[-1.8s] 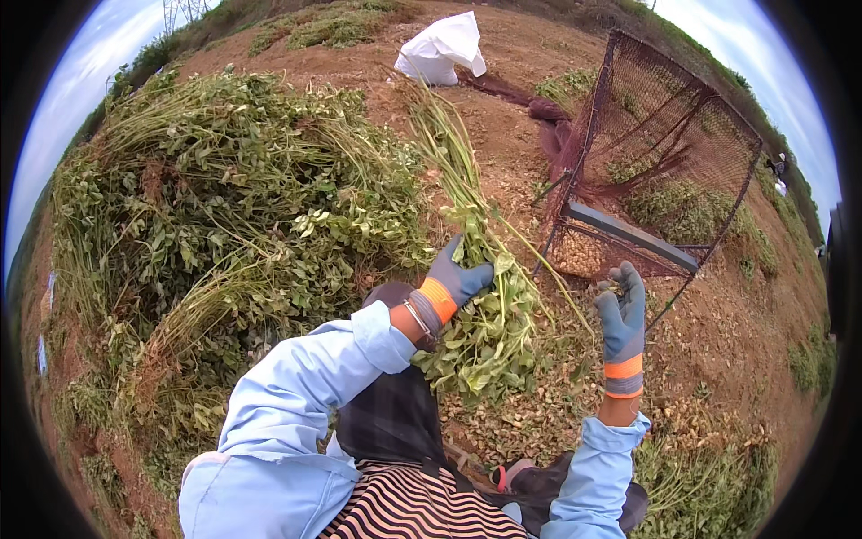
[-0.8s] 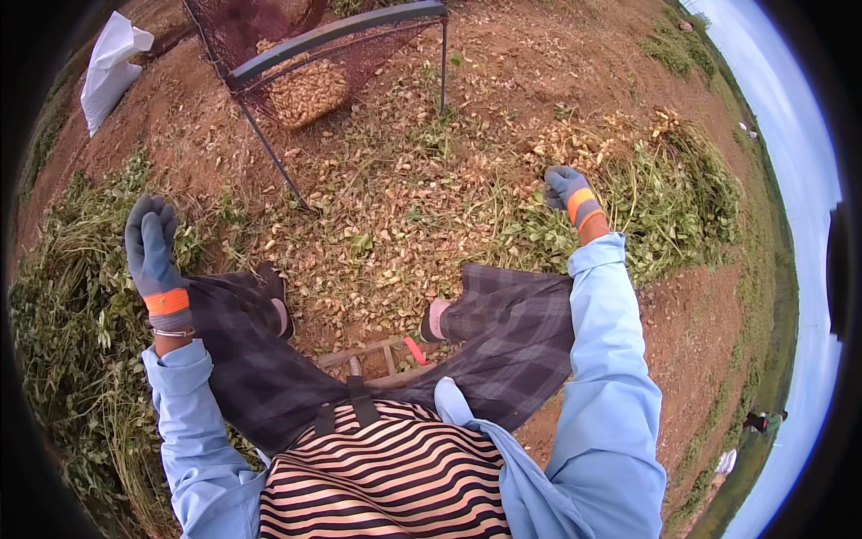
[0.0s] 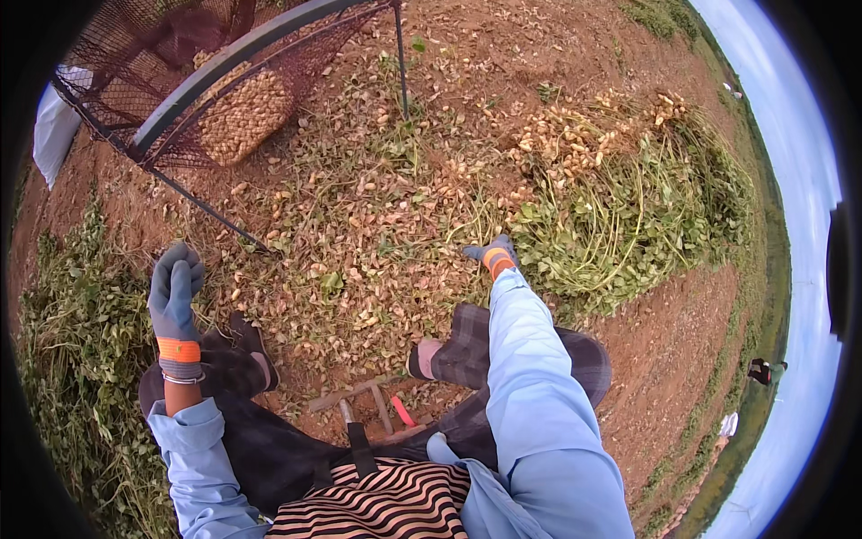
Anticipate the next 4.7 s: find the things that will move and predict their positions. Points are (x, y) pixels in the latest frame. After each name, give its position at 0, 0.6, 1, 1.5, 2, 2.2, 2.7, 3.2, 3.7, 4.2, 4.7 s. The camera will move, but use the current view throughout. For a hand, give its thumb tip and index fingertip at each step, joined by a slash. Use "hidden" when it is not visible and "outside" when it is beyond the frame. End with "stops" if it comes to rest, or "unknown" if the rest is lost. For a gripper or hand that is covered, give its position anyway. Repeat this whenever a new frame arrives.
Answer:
bunch of peanut plants with tangled stems: (474, 226) (463, 226) (418, 223) (471, 191) (421, 209) (441, 222) (458, 188) (436, 194) (318, 268) (316, 261) (315, 268)
left hand: (180, 265)/(182, 247) (196, 263)/(198, 246) (204, 255)/(209, 239) (209, 247)/(217, 232) (208, 252)/(215, 238) (208, 254)/(215, 239) (234, 248)/(242, 235) (307, 267)/(316, 255) (295, 252)/(313, 238) (296, 252)/(301, 233) (254, 239)/(257, 226)
right hand: (467, 249)/(504, 239) (447, 247)/(469, 243) (435, 248)/(444, 221) (491, 228)/(493, 199) (434, 254)/(457, 217) (444, 245)/(460, 230) (469, 206)/(483, 186) (448, 188)/(460, 166) (341, 258)/(340, 232) (306, 226)/(345, 181) (450, 195)/(484, 183)

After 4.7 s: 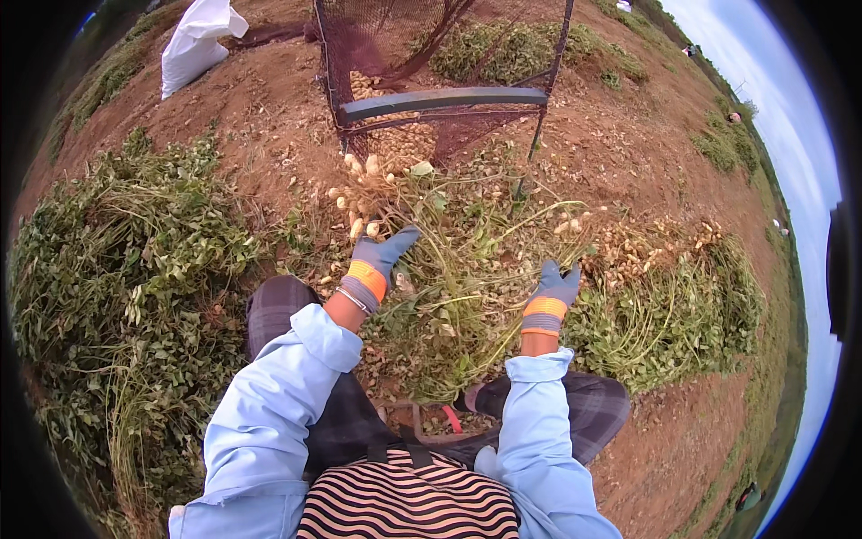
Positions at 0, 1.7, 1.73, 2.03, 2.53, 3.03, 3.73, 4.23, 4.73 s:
bunch of peanut plants with tangled stems: (438, 276) (441, 273) (442, 273) (438, 266) (422, 271) (427, 273) (416, 279) (411, 284) (412, 296)
left hand: (409, 231)/(408, 226) (434, 252)/(424, 238) (432, 250)/(421, 237) (419, 243)/(407, 238) (419, 248)/(416, 235) (417, 249)/(418, 241) (415, 252)/(416, 241) (402, 239)/(414, 240) (425, 254)/(418, 257)
right hand: (550, 259)/(571, 260) (515, 243)/(536, 237) (515, 247)/(534, 243) (496, 258)/(527, 241) (456, 253)/(462, 225) (469, 244)/(489, 229) (427, 268)/(450, 230) (384, 296)/(409, 261) (397, 306)/(424, 278)

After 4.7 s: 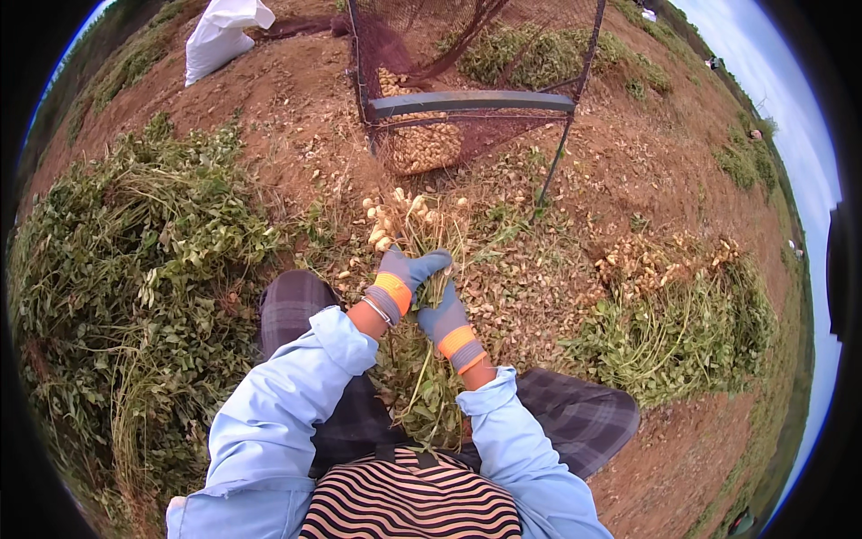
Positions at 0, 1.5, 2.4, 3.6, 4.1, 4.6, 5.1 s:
bunch of peanut plants with tangled stems: (428, 296) (428, 291) (570, 210) (484, 165) (494, 172) (450, 240) (413, 269)
left hand: (444, 256)/(437, 258) (434, 239)/(441, 237) (417, 223)/(431, 222) (367, 207)/(376, 210) (373, 212)/(382, 213) (427, 252)/(424, 223) (413, 268)/(413, 247)
right hand: (413, 306)/(441, 280) (411, 312)/(412, 289) (571, 213)/(581, 197) (464, 147)/(483, 143) (481, 150)/(499, 153) (440, 245)/(458, 224) (409, 290)/(430, 254)

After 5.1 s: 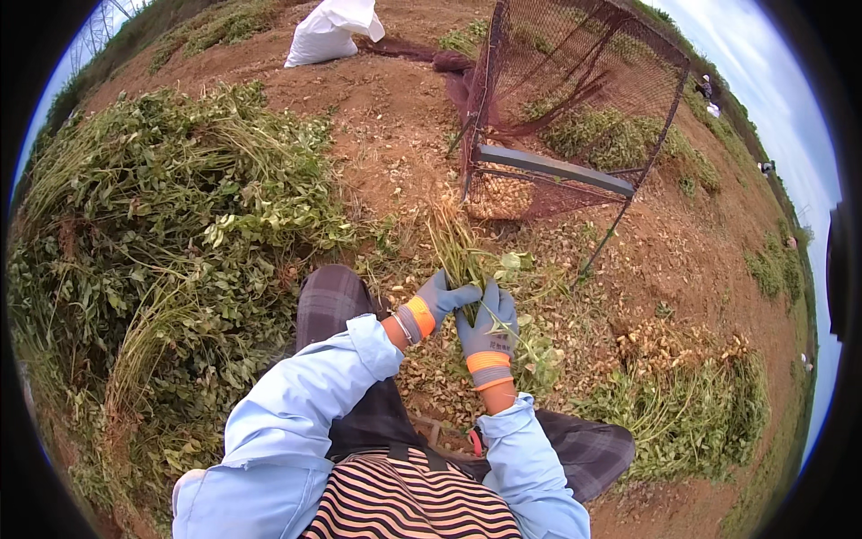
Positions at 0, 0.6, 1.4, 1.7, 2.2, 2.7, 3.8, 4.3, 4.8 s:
bunch of peanut plants with tangled stems: (478, 294) (123, 38) hidden hidden hidden hidden hidden hidden hidden
large heap of peanut plants with pods: (684, 404) (684, 404) (684, 404) (684, 404) (684, 404) (677, 407) (679, 406) (670, 422) (686, 417)
right hand: (469, 310)/(496, 284) (484, 351)/(491, 328) (629, 425)/(633, 421) (627, 424)/(635, 423) (666, 411)/(693, 413) (659, 415)/(678, 408) (651, 417)/(655, 413) (587, 441)/(590, 439) (605, 440)/(622, 432)

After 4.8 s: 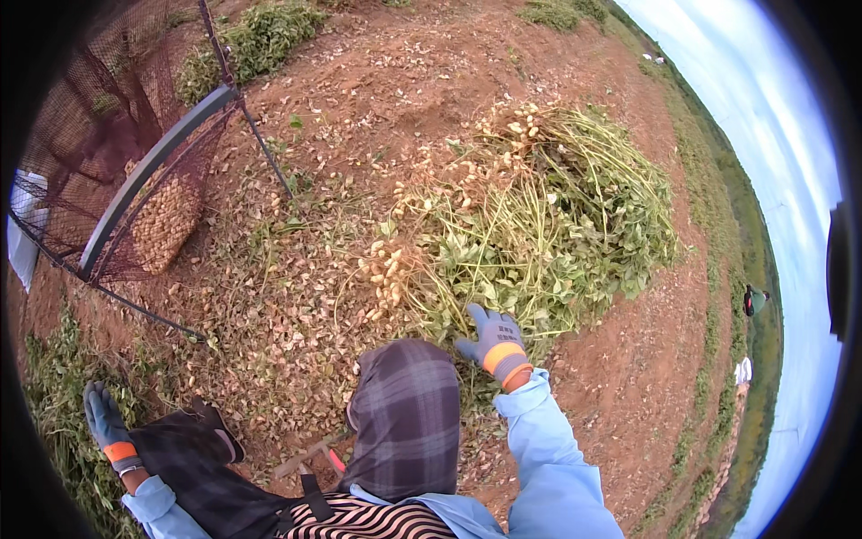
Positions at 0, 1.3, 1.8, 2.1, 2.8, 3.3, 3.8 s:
small bunch of long-stemmed peanut plants: hidden hidden (469, 300) (466, 285) (460, 277) (445, 288) (374, 268)
large heap of peanut plants with pods: (545, 229) (536, 235) (546, 264) (545, 256) stops
left hand: (90, 394)/(89, 382) (88, 395)/(85, 384) (89, 399)/(86, 386) (92, 390)/(89, 378) (96, 388)/(93, 375) (99, 387)/(98, 373) (259, 318)/(299, 297)
right hand: (460, 340)/(477, 309) (530, 256)/(541, 237) (477, 364)/(489, 335) (476, 338)/(491, 313) (457, 286)/(490, 246) (445, 313)/(463, 286) (380, 294)/(388, 255)

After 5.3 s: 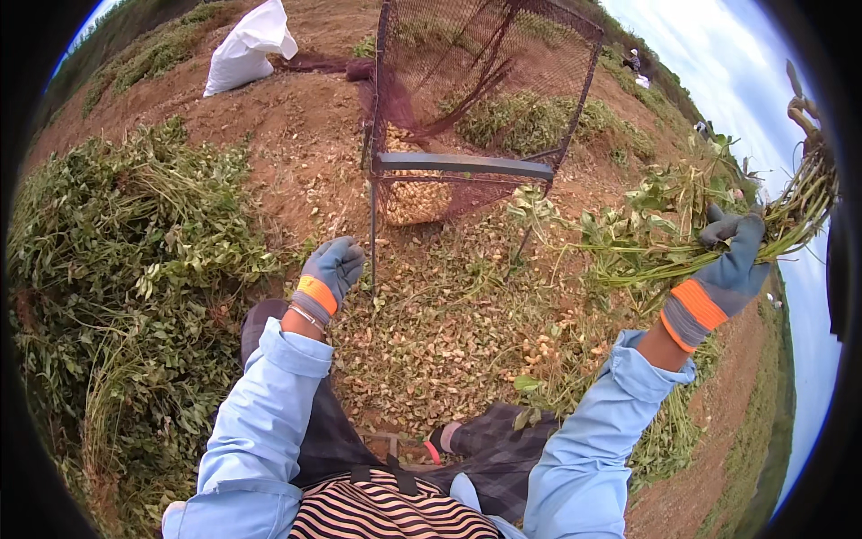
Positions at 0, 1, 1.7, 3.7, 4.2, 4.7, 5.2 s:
small bunch of long-stemmed peanut plants: (707, 243) (468, 224) (448, 257) (224, 238) hidden hidden hidden
left hand: (345, 240)/(349, 240) (329, 249)/(333, 248) (358, 250)/(363, 249) (150, 203)/(160, 185) unknown
right hand: (749, 218)/(737, 223) (463, 179)/(468, 186) (442, 238)/(443, 243) (484, 320)/(489, 310) (461, 368)/(466, 356) (577, 348)/(587, 342) (592, 364)/(607, 359)

